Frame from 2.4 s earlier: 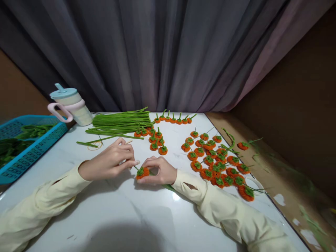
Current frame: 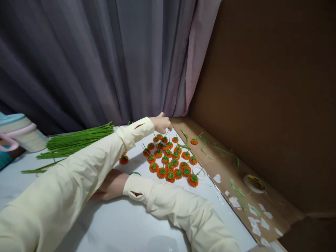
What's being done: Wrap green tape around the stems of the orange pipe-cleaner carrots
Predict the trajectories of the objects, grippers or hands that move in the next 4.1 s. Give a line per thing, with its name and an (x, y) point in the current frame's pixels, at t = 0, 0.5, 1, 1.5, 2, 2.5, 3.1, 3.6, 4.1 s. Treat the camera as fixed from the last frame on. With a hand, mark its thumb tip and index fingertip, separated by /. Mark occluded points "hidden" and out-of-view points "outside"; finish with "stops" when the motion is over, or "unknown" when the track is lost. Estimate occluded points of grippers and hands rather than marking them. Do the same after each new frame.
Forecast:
orange pipe-cleaner carrot: hidden hidden hidden (168, 153) (160, 149) (86, 176) (105, 181) (121, 177) (123, 170)
left hand: (163, 131)/(169, 132) (168, 134)/(167, 139) (165, 139)/(176, 140) (170, 148)/(177, 142) (159, 139)/(163, 133) (85, 156)/(95, 147) (90, 180)/(100, 178) (109, 180)/(115, 185) (113, 178)/(119, 179)
right hand: (89, 200)/(89, 192) (87, 201)/(86, 191) (88, 201)/(92, 192) (88, 199)/(90, 189) (86, 201)/(95, 191) (102, 160)/(97, 166) (109, 179)/(111, 171) (122, 168)/(124, 167) (120, 173)/(119, 176)

